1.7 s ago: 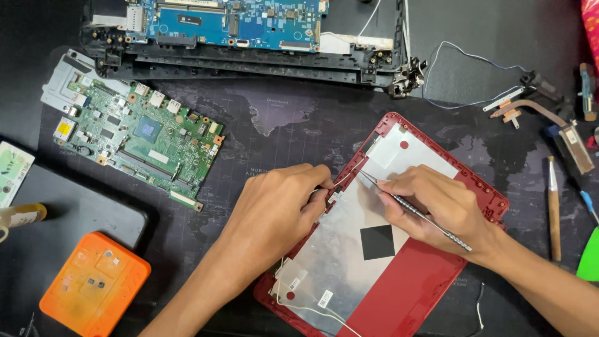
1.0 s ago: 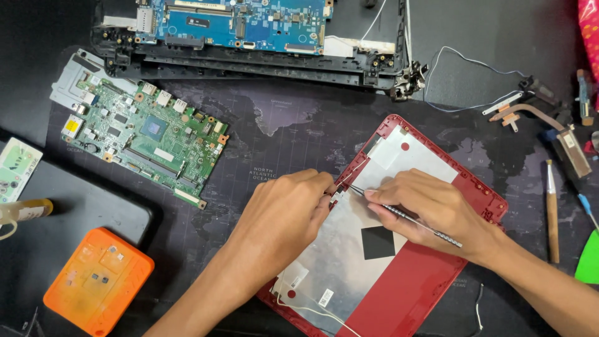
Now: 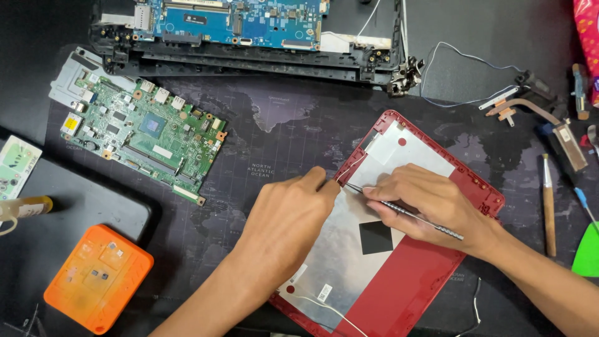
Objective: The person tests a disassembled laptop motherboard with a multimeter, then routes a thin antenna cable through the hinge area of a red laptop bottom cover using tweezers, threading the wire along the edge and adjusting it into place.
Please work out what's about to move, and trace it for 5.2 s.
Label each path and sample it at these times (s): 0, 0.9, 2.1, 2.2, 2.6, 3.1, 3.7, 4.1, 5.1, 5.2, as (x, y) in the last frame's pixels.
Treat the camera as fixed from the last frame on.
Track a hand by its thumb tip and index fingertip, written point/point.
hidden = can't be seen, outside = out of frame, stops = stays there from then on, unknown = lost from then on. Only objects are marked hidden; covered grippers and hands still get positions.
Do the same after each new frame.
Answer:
red laptop cover with silver foil: (382, 233) (381, 235) (380, 235) (380, 235) (380, 235) (385, 238) (347, 268) (351, 254) (349, 247) (350, 247)
metal tweezers: (404, 212) (407, 210) (402, 210) (402, 210) (401, 209) (407, 204) (439, 221) (404, 197) (392, 214) (391, 214)
thin white antenna cable: (340, 178) (334, 180) (325, 183) (326, 183) (340, 176) (337, 180) (338, 191) (339, 189) (334, 192) (333, 193)
left hand: (309, 211)/(322, 195) (327, 197)/(318, 186) (332, 185)/(325, 183) (331, 186)/(326, 184) (319, 212)/(327, 200) (313, 214)/(315, 190) (325, 202)/(334, 187) (333, 197)/(335, 185) (334, 192)/(333, 189) (335, 191)/(333, 188)
right hand: (376, 210)/(374, 197) (378, 206)/(376, 192) (374, 209)/(369, 191) (374, 209)/(369, 191) (374, 209)/(369, 192) (375, 205)/(365, 188) (409, 217)/(407, 207) (378, 202)/(385, 196) (385, 230)/(378, 209) (384, 230)/(378, 211)

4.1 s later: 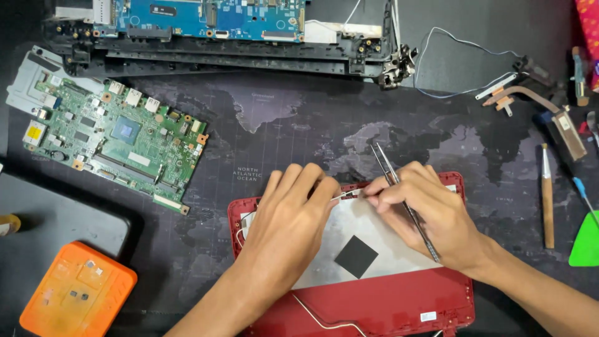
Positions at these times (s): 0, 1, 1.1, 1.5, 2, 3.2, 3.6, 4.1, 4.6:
red laptop cover with silver foil: (353, 266) (351, 257) (351, 257) (349, 260) (352, 262) (357, 262) (373, 242) stops
metal tweezers: (405, 202) (391, 218) (391, 218) (387, 220) (386, 220) (382, 219) (410, 192) stops
thin white antenna cable: (337, 197) (331, 199) (330, 200) (328, 203) (327, 198) (298, 195) (294, 170) (285, 150) (264, 167)
left hand: (332, 206)/(334, 193) (332, 201)/(331, 198) (333, 200)/(331, 197) (333, 204)/(331, 201) (307, 203)/(312, 198) (283, 199)/(291, 185) (277, 178)/(275, 161) (257, 195)/(259, 179) (264, 200)/(247, 165)
right hand: (378, 207)/(385, 202) (385, 235)/(378, 214) (384, 235)/(378, 216) (384, 239)/(373, 218) (384, 236)/(375, 224) (385, 235)/(370, 220) (400, 202)/(396, 194) stops

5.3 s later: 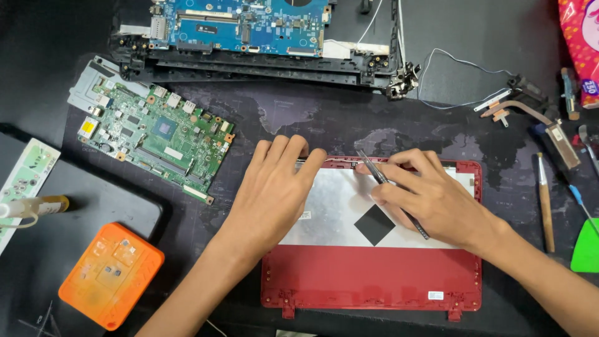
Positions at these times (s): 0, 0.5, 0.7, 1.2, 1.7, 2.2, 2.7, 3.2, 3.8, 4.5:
metal tweezers: (393, 194) (392, 194) (392, 195) (391, 198) (389, 202) (386, 201) stops
thin white antenna cable: (303, 161) (312, 168) (311, 168) (310, 171) (309, 173) (336, 168) (338, 167) (337, 168) (319, 175) (314, 178)
left hand: (299, 177)/(315, 157) (305, 190)/(319, 165) (302, 189)/(318, 166) (304, 187)/(326, 161) (305, 185)/(324, 165) (311, 181)/(327, 159) (309, 184)/(329, 159) (309, 188)/(332, 158) (314, 194)/(333, 162) (315, 191)/(330, 160)
right hand: (380, 204)/(376, 193) (381, 208)/(379, 194) (381, 210)/(376, 196) (383, 215)/(375, 198) (386, 219)/(377, 203) (384, 220)/(375, 204) stops

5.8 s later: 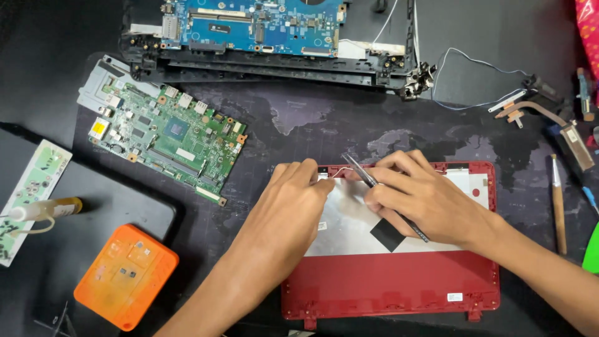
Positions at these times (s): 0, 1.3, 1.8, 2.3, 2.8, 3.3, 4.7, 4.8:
red laptop cover with silver foil: (389, 241) (394, 243) (424, 246) (425, 251) (423, 256) (425, 255) (424, 249) (425, 249)
metal tweezers: (386, 197) (386, 210) (414, 191) (394, 191) (394, 198) (390, 218) (423, 184) (410, 197)
left hand: (309, 206)/(328, 184) (310, 173)/(305, 170) (324, 192)/(312, 174) (330, 180)/(320, 176) (334, 179)/(324, 175) (329, 184)/(321, 176) (326, 177)/(327, 169) (328, 178)/(333, 165)
right hand: (373, 211)/(370, 199) (380, 230)/(374, 212) (401, 195)/(406, 195) (379, 204)/(386, 198) (378, 211)/(387, 208) (372, 228)/(374, 219) (399, 185)/(409, 188) (394, 200)/(400, 203)

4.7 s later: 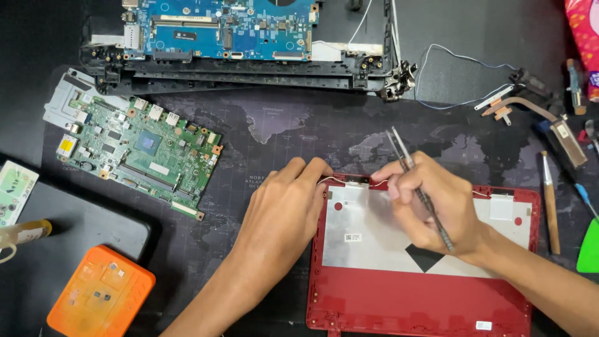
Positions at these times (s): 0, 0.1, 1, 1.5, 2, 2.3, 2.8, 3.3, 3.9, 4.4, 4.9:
metal tweezers: (420, 190) (408, 203) (396, 209) (439, 193) (386, 213) (381, 215) (381, 219) (378, 218) (366, 215) stops
thin white antenna cable: (328, 179) (332, 177) (334, 187) (333, 190) (331, 189) (329, 191) (321, 185) (320, 186) (323, 175) (323, 177) (321, 183)
left hand: (321, 186)/(322, 178) (324, 188)/(328, 174) (334, 190)/(330, 183) (334, 192)/(328, 186) (337, 191)/(327, 187) (335, 192)/(327, 187) (311, 187)/(304, 184) (319, 193)/(309, 192) (321, 192)/(310, 189) (323, 195)/(318, 193) (317, 202)/(316, 192)
right hand: (395, 191)/(405, 195) (391, 206)/(398, 210) (379, 215)/(388, 214) (410, 188)/(426, 201) (375, 224)/(372, 215) (370, 225)/(367, 216) (368, 229)/(365, 219) (370, 227)/(362, 219) (361, 228)/(355, 214) (357, 229)/(356, 212) (363, 228)/(360, 216)

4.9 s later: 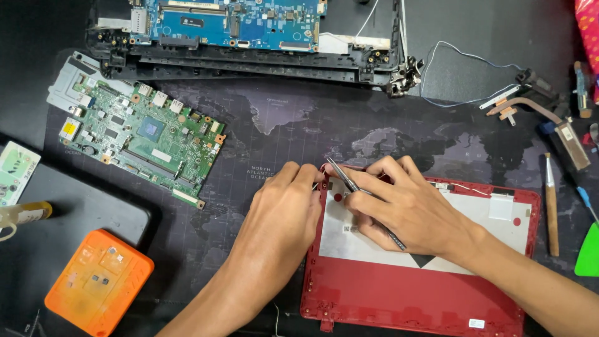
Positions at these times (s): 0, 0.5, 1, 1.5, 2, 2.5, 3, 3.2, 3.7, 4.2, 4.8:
red laptop cover with silver foil: (419, 255) (420, 255) (419, 254) (419, 256) (418, 255) (417, 253) (400, 240) (384, 232) (364, 222) (407, 206) (407, 206)
metal tweezers: (366, 203) (365, 205) (365, 208) (366, 211) (366, 211) (361, 211) (352, 204) (417, 230) (583, 295) outside outside
thin white antenna cable: (321, 172) (321, 173) (320, 173) (319, 176) (318, 177) (316, 174) (302, 190) (300, 191) (347, 225) (347, 225) hidden
left hand: (317, 192)/(316, 182) (311, 191)/(310, 189) (317, 189)/(310, 191) (312, 193)/(302, 192) (313, 202)/(306, 192) (313, 203)/(308, 192) (307, 188)/(296, 167) (299, 195)/(285, 165) (460, 270)/(481, 240) outside outside
right hand: (362, 220)/(359, 208) (362, 219)/(355, 206) (361, 224)/(354, 212) (359, 225)/(355, 214) (361, 225)/(355, 214) (359, 226)/(347, 212) (349, 219)/(340, 204) (403, 245)/(400, 232) (554, 280)/(566, 266) outside outside

